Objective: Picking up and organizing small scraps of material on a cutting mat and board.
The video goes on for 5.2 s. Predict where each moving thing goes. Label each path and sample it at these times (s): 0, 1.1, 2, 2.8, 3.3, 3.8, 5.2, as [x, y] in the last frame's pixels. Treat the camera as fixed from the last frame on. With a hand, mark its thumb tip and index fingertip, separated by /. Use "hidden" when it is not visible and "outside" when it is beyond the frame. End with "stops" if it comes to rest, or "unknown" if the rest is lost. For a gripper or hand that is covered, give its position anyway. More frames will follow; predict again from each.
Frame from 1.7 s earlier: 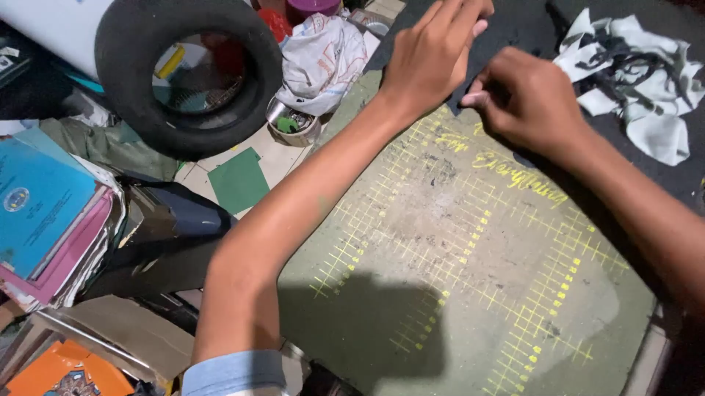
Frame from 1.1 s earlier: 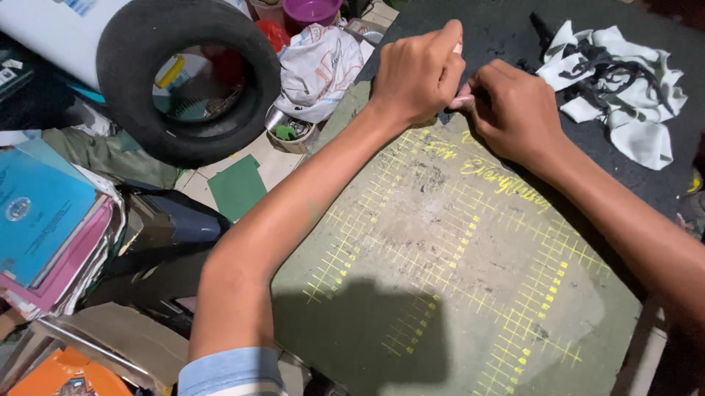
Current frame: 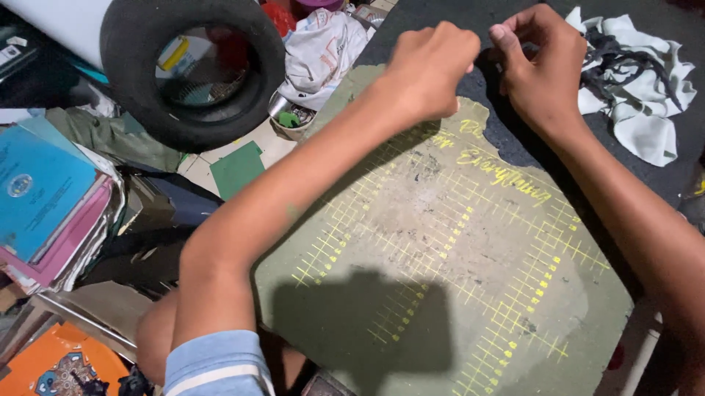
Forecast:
left hand: [441, 98]/[459, 72] [442, 67]/[433, 68] [453, 86]/[481, 70] [442, 108]/[444, 75] [441, 119]/[479, 44] [422, 90]/[486, 45] [443, 81]/[457, 70]
right hand: [498, 24]/[505, 38] [488, 30]/[497, 45] [481, 44]/[492, 53] [483, 35]/[493, 48] [489, 39]/[495, 51] [482, 35]/[494, 50] [477, 44]/[489, 54]

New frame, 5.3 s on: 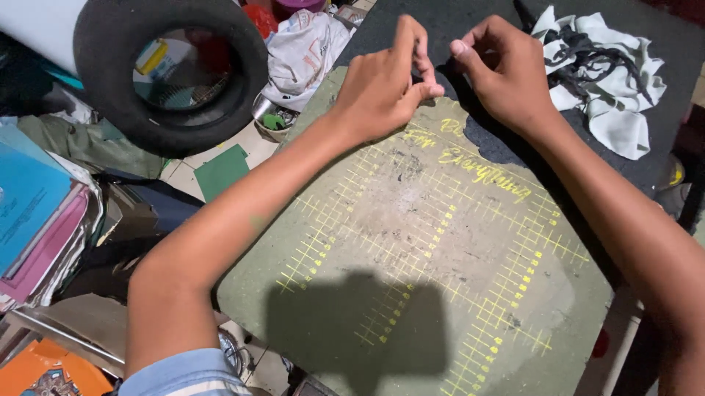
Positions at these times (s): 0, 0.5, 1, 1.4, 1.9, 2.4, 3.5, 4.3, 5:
small black scrap of material: hidden hidden hidden hidden hidden hidden hidden [454, 77] [440, 81]
left hand: [444, 86]/[419, 55] [441, 114]/[410, 71] [424, 86]/[439, 65] [438, 47]/[429, 35] [418, 3]/[417, 4] [433, 18]/[445, 11] [456, 63]/[429, 89] [439, 90]/[442, 86] [442, 96]/[447, 82]
right hand: [455, 44]/[466, 52] [455, 41]/[464, 54] [463, 32]/[466, 86] [453, 48]/[463, 62] [446, 60]/[448, 47] [445, 58]/[454, 56] [424, 83]/[456, 57] [421, 80]/[457, 72] [427, 88]/[467, 93]

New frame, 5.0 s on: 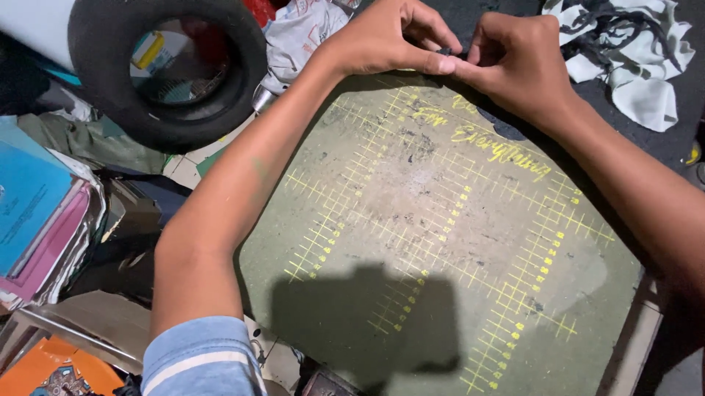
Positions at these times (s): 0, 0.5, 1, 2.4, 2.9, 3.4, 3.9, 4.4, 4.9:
small black scrap of material: [452, 53] hidden hidden [451, 47] [449, 36] stops
left hand: [455, 68]/[459, 54] [458, 46]/[453, 58] [462, 39]/[442, 39] [459, 29]/[450, 42] [454, 10]/[437, 32] [453, 18]/[444, 34] [452, 10]/[439, 33] outside/[447, 24] [449, 19]/[441, 25]
right hand: [438, 62]/[481, 66] [432, 69]/[469, 50] [439, 57]/[455, 40] [463, 30]/[470, 44] [442, 52]/[463, 28] [449, 41]/[460, 24] [447, 44]/[469, 29] [446, 44]/[472, 32] [450, 40]/[466, 30]

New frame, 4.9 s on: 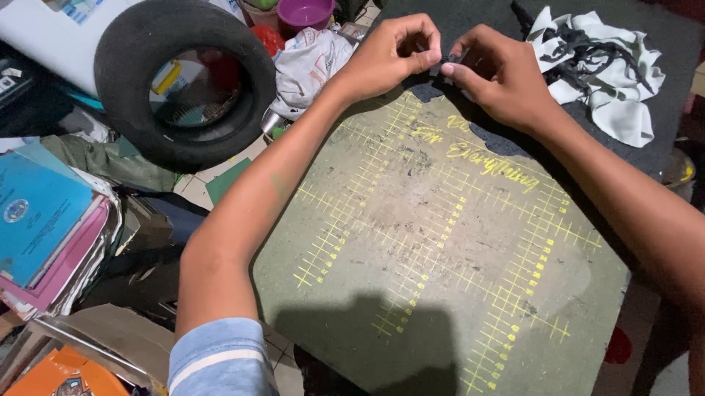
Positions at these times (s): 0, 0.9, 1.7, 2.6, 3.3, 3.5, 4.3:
small black scrap of material: [442, 66] [449, 64] [450, 53] hidden hidden hidden hidden
left hand: [440, 52]/[434, 56] [447, 64]/[436, 64] [443, 50]/[436, 58] [447, 73]/[443, 68] [442, 74]/[434, 73] [454, 55]/[427, 54] [418, 27]/[394, 56]
right hand: [442, 69]/[456, 61] [459, 50]/[461, 83] [452, 61]/[455, 24] [453, 58]/[455, 74] [445, 75]/[449, 75] [471, 32]/[477, 45] [452, 111]/[430, 85]

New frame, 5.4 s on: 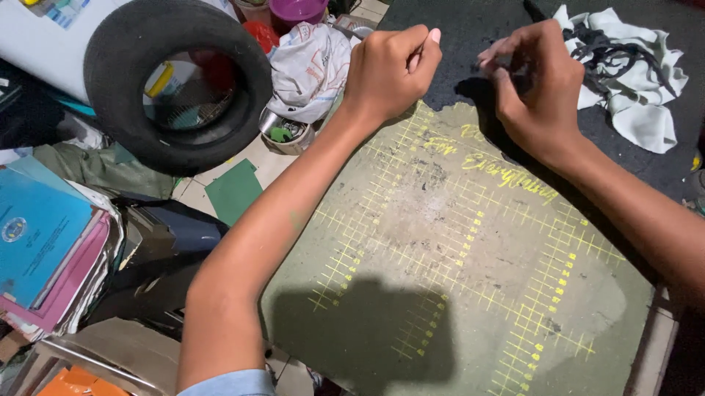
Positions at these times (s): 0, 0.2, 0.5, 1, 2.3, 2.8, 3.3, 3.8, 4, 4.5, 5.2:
small black scrap of material: hidden [446, 101] [444, 100] hidden [436, 108] [436, 109] [435, 111] hidden hidden hidden [446, 103]
right hand: [501, 63]/[507, 54] [460, 91]/[469, 85] [454, 98]/[466, 86] [477, 60]/[496, 62] [438, 115]/[455, 105] [434, 111]/[447, 83] [440, 117]/[435, 108] [444, 93]/[446, 96] [455, 79]/[449, 78] [431, 109]/[439, 102] [449, 109]/[449, 103]

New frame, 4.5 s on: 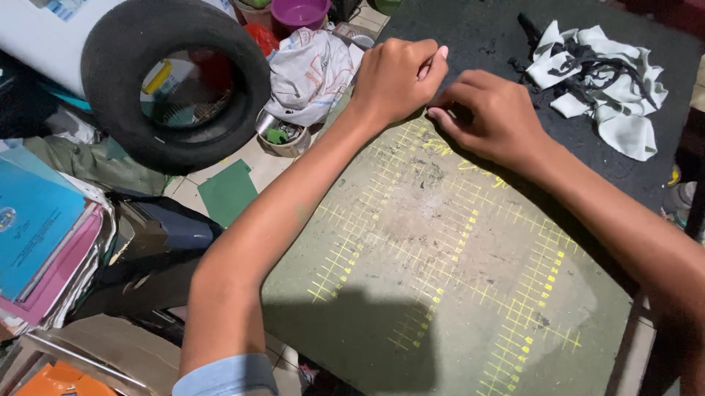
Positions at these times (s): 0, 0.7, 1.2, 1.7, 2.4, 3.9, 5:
right hand: [433, 111]/[440, 106] [450, 112]/[450, 106] [452, 91]/[460, 92] [546, 70]/[562, 55] [504, 122]/[513, 92] [459, 113]/[453, 103] [470, 100]/[455, 98]

